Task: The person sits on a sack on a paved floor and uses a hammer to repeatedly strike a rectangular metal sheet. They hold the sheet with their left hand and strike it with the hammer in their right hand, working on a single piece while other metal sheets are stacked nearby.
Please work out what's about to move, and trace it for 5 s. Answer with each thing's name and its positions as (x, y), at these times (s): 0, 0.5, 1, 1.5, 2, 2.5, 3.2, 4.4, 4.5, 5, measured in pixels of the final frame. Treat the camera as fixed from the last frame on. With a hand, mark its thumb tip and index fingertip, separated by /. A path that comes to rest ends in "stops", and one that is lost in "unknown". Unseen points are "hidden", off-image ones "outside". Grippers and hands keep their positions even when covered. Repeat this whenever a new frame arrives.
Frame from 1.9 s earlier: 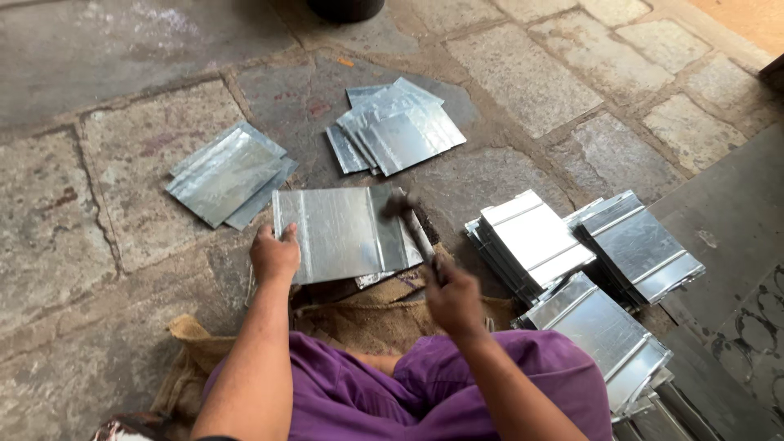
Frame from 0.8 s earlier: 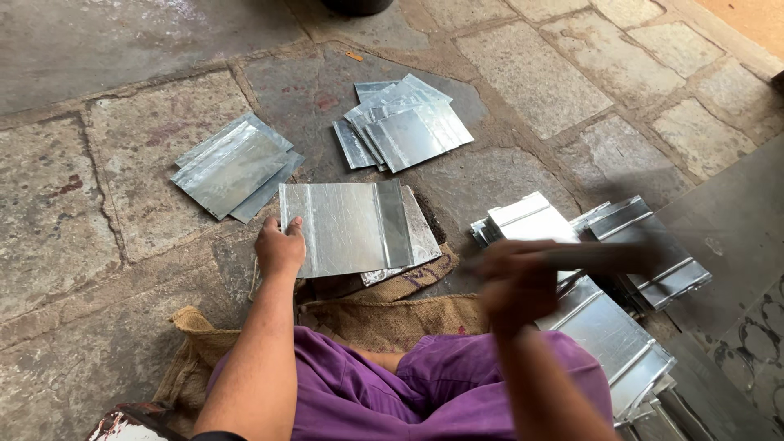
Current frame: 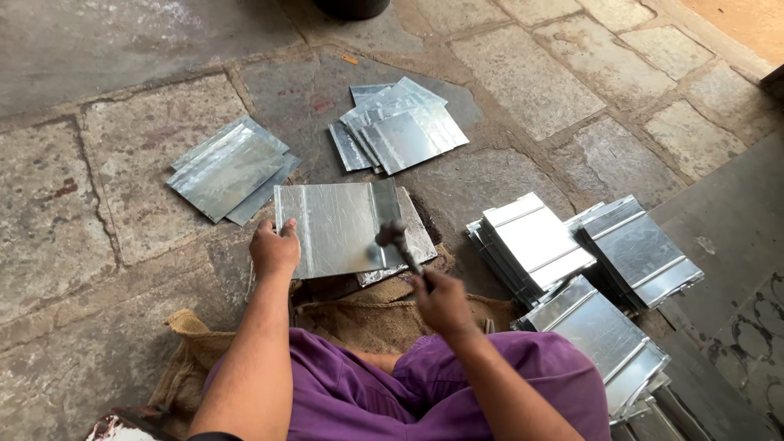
hammer: (403, 252) (504, 279) (632, 267) (500, 202) (418, 227) (402, 264) (430, 245) (406, 263) (405, 260) (427, 238)
ridged metal sheet: (342, 228) (346, 230) (344, 230) (339, 225) (334, 223) (335, 224) (335, 221) (342, 229) (342, 231) (349, 243)
right hand: (413, 277)/(413, 277) (446, 280)/(445, 273) (564, 283)/(544, 263) (500, 248)/(484, 251) (436, 264)/(431, 268) (422, 278)/(421, 276) (433, 282)/(429, 279) (416, 282)/(417, 280) (417, 284)/(417, 281) (435, 270)/(432, 270)

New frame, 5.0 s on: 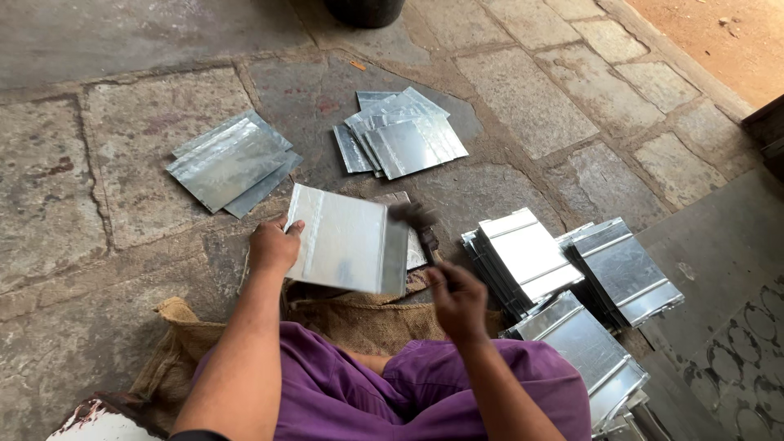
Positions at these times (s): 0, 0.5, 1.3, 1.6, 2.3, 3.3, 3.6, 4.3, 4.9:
hammer: (428, 241) (427, 226) (418, 234) (433, 236) (468, 234) (634, 304) (420, 265) (528, 241) (555, 250)
ridged metal sheet: (347, 240) (347, 256) (348, 256) (343, 262) (350, 241) (335, 232) stops
left hand: (302, 223)/(287, 216) (303, 230)/(292, 223) (300, 233)/(293, 234) (303, 239)/(288, 235) (264, 250)/(276, 212) (306, 223)/(263, 234) (304, 220)/(260, 230) (304, 220)/(262, 229) (309, 222)/(270, 229)
right hand: (433, 273)/(429, 273) (433, 247)/(430, 247) (426, 255)/(428, 259) (435, 254)/(439, 263) (463, 249)/(455, 260) (544, 315)/(530, 284) (427, 291)/(429, 287) (508, 284)/(501, 268) (520, 294)/(514, 270)

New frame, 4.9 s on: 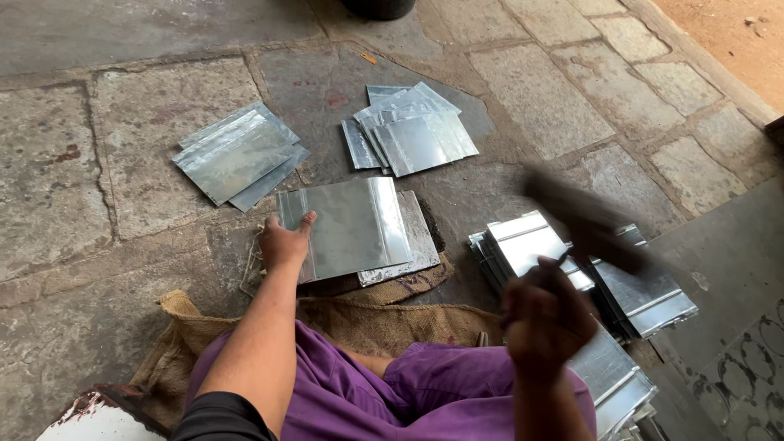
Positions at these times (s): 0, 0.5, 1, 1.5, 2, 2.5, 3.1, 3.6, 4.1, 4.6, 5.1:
hammer: (567, 255) (492, 232) (439, 248) (412, 269) (481, 294) (627, 311) (599, 308) (635, 270) (556, 233) (453, 233) (448, 231)
ridged metal sheet: (345, 229) (345, 231) (347, 232) (347, 231) (350, 237) (352, 242) (352, 242) (353, 247) stops
right hand: (529, 298)/(523, 274) (488, 279)/(484, 268) (443, 281)/(442, 279) (424, 294)/(423, 290) (460, 294)/(458, 279) (517, 306)/(524, 280) (523, 305)/(529, 284) (536, 282)/(538, 262) (527, 277)/(522, 262) (455, 273)/(453, 267) (450, 268)/(445, 266)

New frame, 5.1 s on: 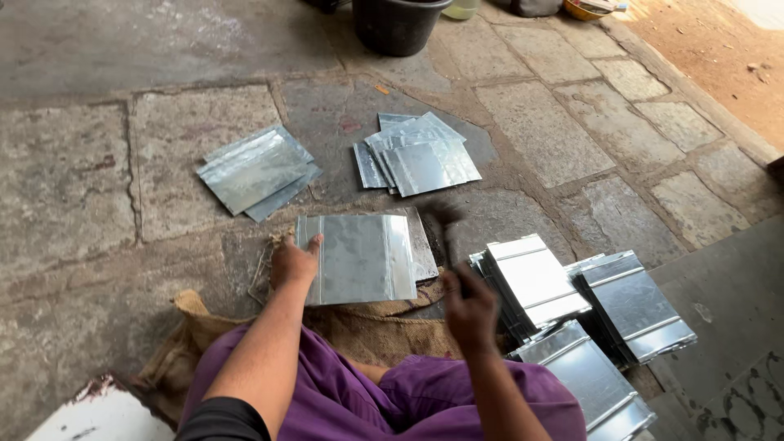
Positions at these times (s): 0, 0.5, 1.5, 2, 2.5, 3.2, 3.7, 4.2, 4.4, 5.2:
hammer: (448, 243) (420, 255) (461, 258) (508, 262) (507, 253) (413, 253) (414, 245) (405, 243) (431, 219) (408, 246)
ridged metal sheet: (355, 258) (356, 255) (356, 261) (355, 263) (355, 265) (350, 264) (350, 264) (347, 265) (349, 266) (342, 268)
right hand: (449, 278)/(445, 276) (427, 284)/(426, 280) (445, 285)/(444, 275) (486, 277)/(478, 263) (468, 274)/(466, 263) (423, 272)/(423, 267) (424, 264)/(424, 258) (416, 261)/(418, 255) (433, 258)/(431, 253) (419, 266)/(425, 258)

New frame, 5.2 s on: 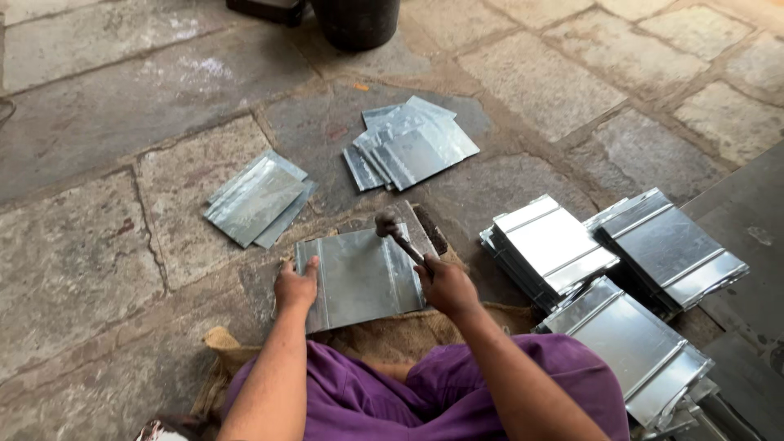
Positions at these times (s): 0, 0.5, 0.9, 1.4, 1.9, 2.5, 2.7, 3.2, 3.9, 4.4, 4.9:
hammer: (404, 244) (411, 236) (395, 251) (411, 238) (415, 240) (432, 242) (423, 246) (432, 255) (433, 268) (424, 270) (424, 270)
ridged metal sheet: (360, 279) (365, 276) (364, 269) (363, 269) (361, 266) (362, 265) (357, 260) (354, 255) (359, 112) (396, 144) (396, 144)
ridged metal sheet: (626, 344) (626, 344) (626, 344) (626, 344) (626, 344) (626, 344) (626, 344) (626, 344) (626, 344) (626, 344) (597, 319)
left hand: (318, 260)/(295, 268) (317, 259)/(297, 267) (315, 257)/(300, 270) (313, 257)/(296, 266) (310, 257)/(297, 270) (308, 255)/(299, 270) (304, 252)/(298, 267) (298, 254)/(298, 264) (290, 120)/(304, 131) (330, 234)/(333, 239) (323, 234)/(323, 235)
right hand: (419, 261)/(424, 252) (425, 260)/(426, 256) (429, 269)/(429, 268) (441, 257)/(441, 252) (442, 264)/(445, 257) (447, 272)/(448, 266) (444, 269)/(447, 266) (450, 275)/(455, 274) (427, 291)/(444, 267) (435, 273)/(447, 251) (641, 320)/(677, 323)

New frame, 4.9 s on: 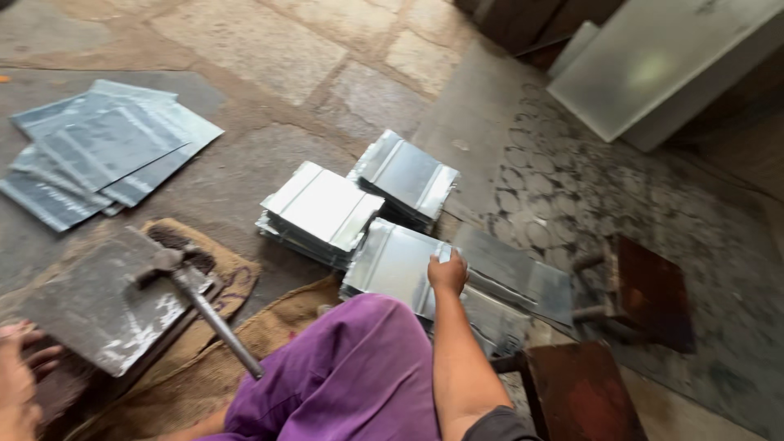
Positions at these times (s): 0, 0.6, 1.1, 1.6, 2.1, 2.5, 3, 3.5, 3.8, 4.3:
hammer: (196, 298) (196, 298) (196, 298) (196, 298) (231, 288) (215, 266) (197, 280) (341, 223) (207, 240) (204, 292)
ridged metal sheet: (399, 267) (396, 266) (400, 258) (157, 327) (77, 346) (46, 362) (46, 357) (57, 351) (47, 348) (60, 342)
left hand: (33, 307)/(36, 307) (13, 318)/(25, 313) (50, 326)/(53, 329) (50, 331)/(133, 331) (14, 362)/(11, 377) (32, 350)/outside (39, 340)/outside (37, 338)/outside (28, 335)/outside (37, 332)/outside
right hand: (430, 252)/(452, 243) (441, 256)/(460, 255) (448, 226)/(452, 221) (281, 291)/(264, 299) (238, 310)/(250, 281) (246, 300)/(241, 284) (226, 294)/(218, 283) (259, 264)/(262, 251) (241, 275)/(241, 276) (242, 294)/(238, 286)

